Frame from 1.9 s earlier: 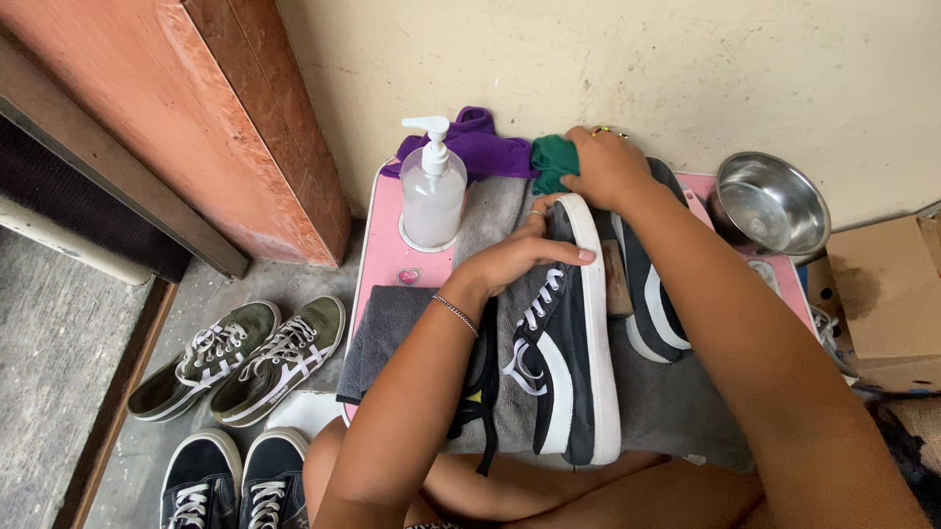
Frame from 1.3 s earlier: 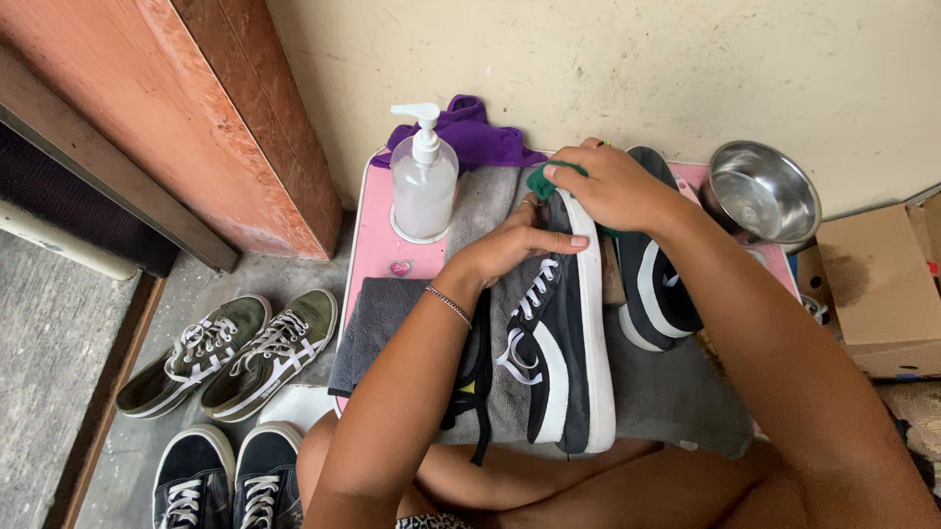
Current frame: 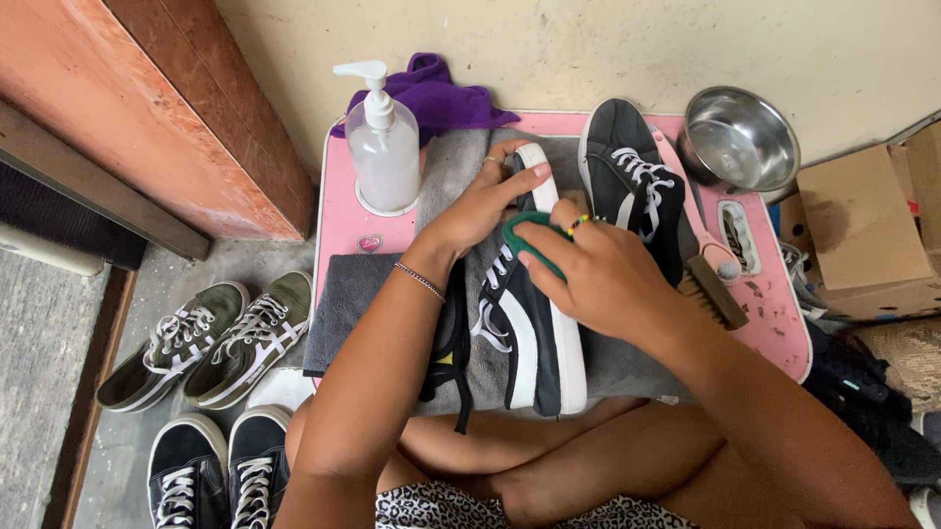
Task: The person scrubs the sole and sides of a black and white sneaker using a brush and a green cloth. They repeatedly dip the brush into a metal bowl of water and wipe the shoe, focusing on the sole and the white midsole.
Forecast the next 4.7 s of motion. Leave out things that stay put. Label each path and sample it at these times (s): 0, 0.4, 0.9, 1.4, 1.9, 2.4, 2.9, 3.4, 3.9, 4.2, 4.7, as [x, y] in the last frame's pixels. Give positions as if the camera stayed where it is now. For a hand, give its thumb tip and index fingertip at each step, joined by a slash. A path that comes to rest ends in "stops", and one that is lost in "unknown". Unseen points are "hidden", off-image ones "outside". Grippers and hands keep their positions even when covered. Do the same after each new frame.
black and white sneaker: [538, 301] [542, 281] [539, 286] [552, 280] [576, 279] [537, 282] [542, 292] [549, 307] stops
green cloth: [532, 238] [602, 385] [630, 107] [547, 101] stops
wooden brush with black bristles: [576, 204] [576, 204] [576, 204] [576, 204] [576, 204] [576, 204] [642, 128] [732, 125] [777, 94] [753, 137] [623, 117]
left hand: [543, 170]/[535, 148] [547, 170]/[540, 149] [525, 159]/[535, 151] [540, 161]/[534, 151] [492, 132]/[528, 113] [511, 139]/[517, 153] [516, 146]/[538, 152] [535, 163]/[556, 164] [526, 155]/[554, 161] [523, 156]/[549, 163] [522, 169]/[549, 165]
right hand: [533, 258]/[528, 233] [577, 454]/[560, 426] [633, 67]/[650, 10] [561, 381]/[573, 282] [603, 379]/[597, 326] [626, 276]/[599, 221] [636, 199]/[681, 89] [707, 122]/[793, 128] [738, 97]/[813, 98] [724, 130]/[787, 132] [615, 164]/[643, 75]

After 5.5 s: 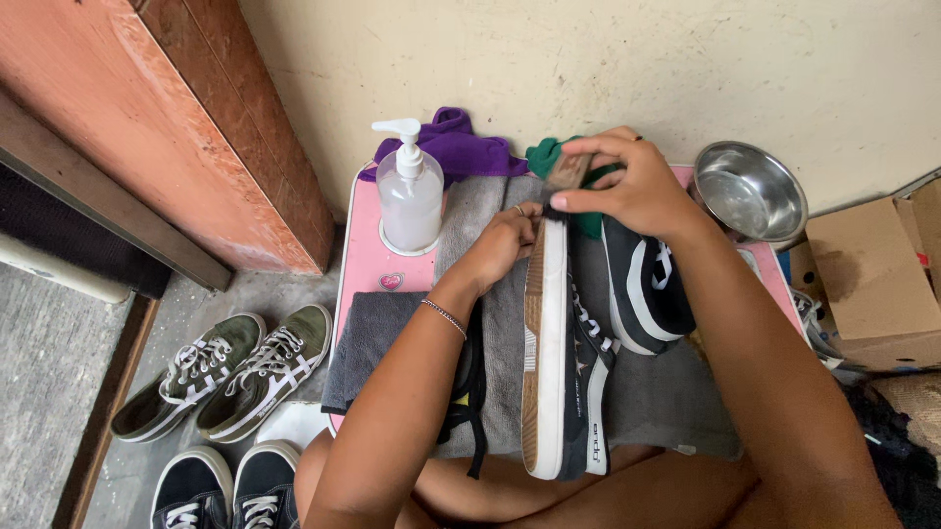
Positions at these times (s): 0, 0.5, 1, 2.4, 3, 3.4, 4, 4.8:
black and white sneaker: [565, 348] [561, 350] [558, 350] [552, 330] [551, 337] [553, 347] [562, 346] [555, 317]
wooden brush with black bristles: [566, 179] [561, 204] [561, 236] [550, 407] [553, 364] [550, 217] [559, 184] [537, 389]
left hand: [535, 234]/[559, 221] [532, 236]/[553, 223] [538, 218]/[560, 213] [554, 212]/[561, 220] [551, 213]/[560, 220] [528, 179]/[558, 207] [522, 170]/[556, 200] [555, 218]/[559, 222]
right hand: [559, 218]/[561, 157] [558, 238]/[557, 166] [563, 272]/[555, 181] [561, 451]/[541, 359] [570, 420]/[545, 333] [555, 262]/[554, 183] [551, 225]/[561, 160] [538, 451]/[530, 358]

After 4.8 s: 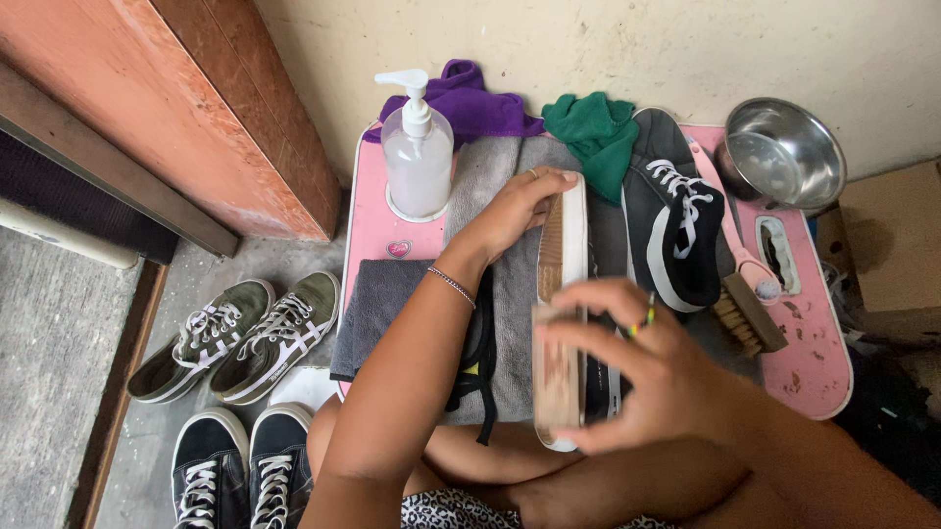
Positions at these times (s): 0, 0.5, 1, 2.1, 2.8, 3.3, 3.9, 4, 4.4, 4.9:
black and white sneaker: [569, 287] [568, 311] [570, 269] [583, 267] [581, 271] [572, 255] [583, 282] [584, 280] [590, 285] [591, 288]
wooden brush with black bristles: [557, 367] [605, 298] [593, 278] [610, 413] [617, 240] [574, 327] [567, 266] [576, 280] [603, 215] [603, 138]
left hand: [572, 181]/[576, 186] [582, 204]/[578, 175] [561, 156]/[542, 125] [568, 173]/[548, 126] [568, 173]/[552, 126] [566, 173]/[557, 125] [567, 182]/[572, 126] [570, 182]/[572, 127] [551, 181]/[578, 149] [550, 196]/[579, 150]
right hand: [552, 423]/[545, 330] [582, 356]/[603, 260] [577, 339]/[597, 240] [614, 445]/[612, 421] [594, 296]/[609, 191] [594, 354]/[554, 265] [587, 333]/[562, 257] [594, 337]/[565, 261] [604, 285]/[604, 202] [591, 183]/[596, 112]

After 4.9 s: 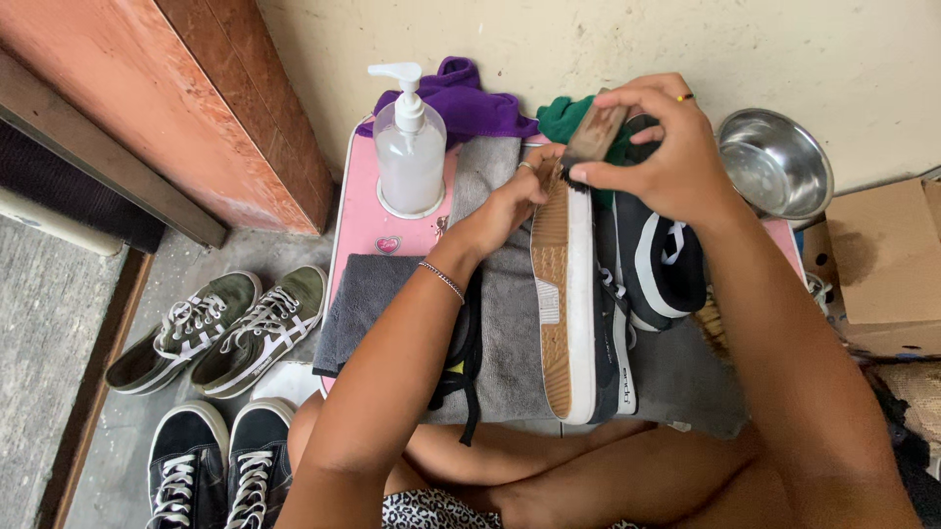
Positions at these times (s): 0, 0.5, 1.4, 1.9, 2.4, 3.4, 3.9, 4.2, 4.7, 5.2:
green cloth: [566, 121] [566, 121] [566, 121] [566, 121] [566, 121] [566, 121] [555, 125] [553, 143] [574, 216] [578, 391]
wooden brush with black bristles: [591, 140] [587, 136] [577, 130] [578, 165] [494, 143] stops
left hand: [542, 198]/[571, 154] [580, 243]/[544, 141] [583, 244]/[540, 131] [579, 249]/[544, 133] [576, 246]/[542, 139] [585, 244]/[570, 147] [578, 244]/[546, 132] [580, 245]/[542, 129] [573, 253]/[576, 130] [570, 185]/[576, 165]
right hand: [582, 186]/[588, 115] [590, 170]/[584, 107] [579, 168]/[570, 105] [578, 210]/[574, 116] [557, 110]/[576, 72] [542, 110]/[549, 82] [580, 129]/[576, 114] [568, 138]/[560, 146] [576, 233]/[564, 212] [558, 446]/[569, 417]

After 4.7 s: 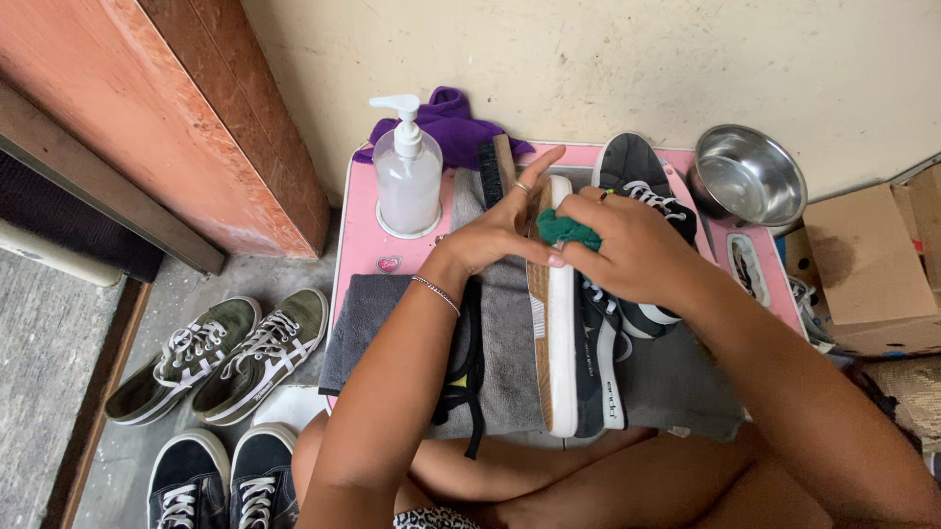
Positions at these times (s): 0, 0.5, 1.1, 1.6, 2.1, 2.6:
green cloth: [568, 231] [577, 398] [556, 226] [563, 410] [618, 386] [559, 198]
left hand: [565, 267]/[562, 151] [559, 203]/[564, 184] [543, 198]/[555, 186] [561, 201]/[565, 185] [555, 189]/[564, 186] [555, 226]/[535, 157]
right hand: [567, 248]/[555, 229] [560, 455]/[569, 426] [539, 221]/[550, 200] [568, 436]/[565, 408] [617, 348]/[623, 319] [535, 170]/[538, 168]

